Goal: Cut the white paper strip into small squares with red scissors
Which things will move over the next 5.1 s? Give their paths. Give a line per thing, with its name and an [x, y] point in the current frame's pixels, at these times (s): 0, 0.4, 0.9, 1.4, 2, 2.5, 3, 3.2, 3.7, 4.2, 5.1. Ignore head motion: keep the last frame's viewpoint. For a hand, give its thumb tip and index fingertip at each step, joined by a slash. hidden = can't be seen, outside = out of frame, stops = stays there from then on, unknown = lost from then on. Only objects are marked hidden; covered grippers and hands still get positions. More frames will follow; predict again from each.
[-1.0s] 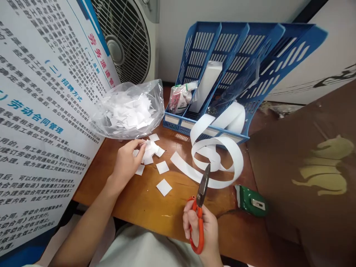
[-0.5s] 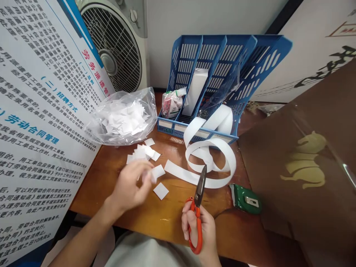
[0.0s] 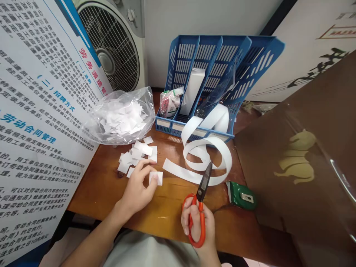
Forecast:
red-handled scissors: [200, 199] [201, 199] [217, 204] [215, 205] [212, 204] [202, 223] [192, 241] [186, 233] [183, 229] stops
long white paper strip: [212, 151] [211, 150] [214, 155] [214, 157] [213, 157] [206, 156] stops
small white paper square: [156, 178] [166, 169] [175, 196] [178, 195] [179, 196] [161, 192] [163, 195] [166, 197] [166, 197] [166, 196] [163, 196]
left hand: [154, 173]/[157, 178] [171, 169]/[171, 175] [175, 193]/[177, 198] [180, 194]/[177, 189] [179, 194]/[181, 198] [164, 188]/[165, 193] [164, 191]/[164, 198] [166, 193]/[167, 199] [166, 195]/[167, 199] [166, 194]/[166, 198] [165, 192]/[165, 199]
right hand: [190, 201]/[185, 208] [190, 198]/[187, 206] [186, 195]/[197, 206] [184, 196]/[196, 206] [182, 196]/[195, 207] unknown

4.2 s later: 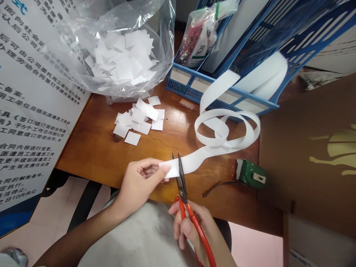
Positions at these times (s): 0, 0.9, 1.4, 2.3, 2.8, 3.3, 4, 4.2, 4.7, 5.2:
red-handled scissors: [184, 200] [182, 199] [199, 174] [206, 175] [213, 171] [226, 180] [226, 179] [224, 179] [223, 195] hidden
long white paper strip: [231, 125] [233, 125] [232, 122] [240, 122] [248, 121] [242, 125] [244, 121] [243, 120] [240, 120] [240, 123]
small white paper square: [170, 168] [167, 168] [173, 160] [185, 145] [176, 163] [182, 167] [181, 169] [180, 170] [173, 166] [177, 171]
left hand: [171, 166]/[171, 170] [170, 163]/[168, 170] [142, 125]/[143, 128] [186, 140]/[185, 145] [179, 160]/[175, 168] [182, 166]/[182, 170] [185, 169]/[184, 163] [185, 170]/[185, 164] [176, 163]/[176, 160] [179, 168]/[179, 165]
right hand: [180, 215]/[170, 214] [172, 205]/[173, 222] [184, 177]/[182, 186] [192, 175]/[185, 180] [188, 166]/[194, 180] [193, 168]/[200, 182] [192, 170]/[200, 182] [190, 170]/[199, 182] [202, 204]/[199, 191] unknown

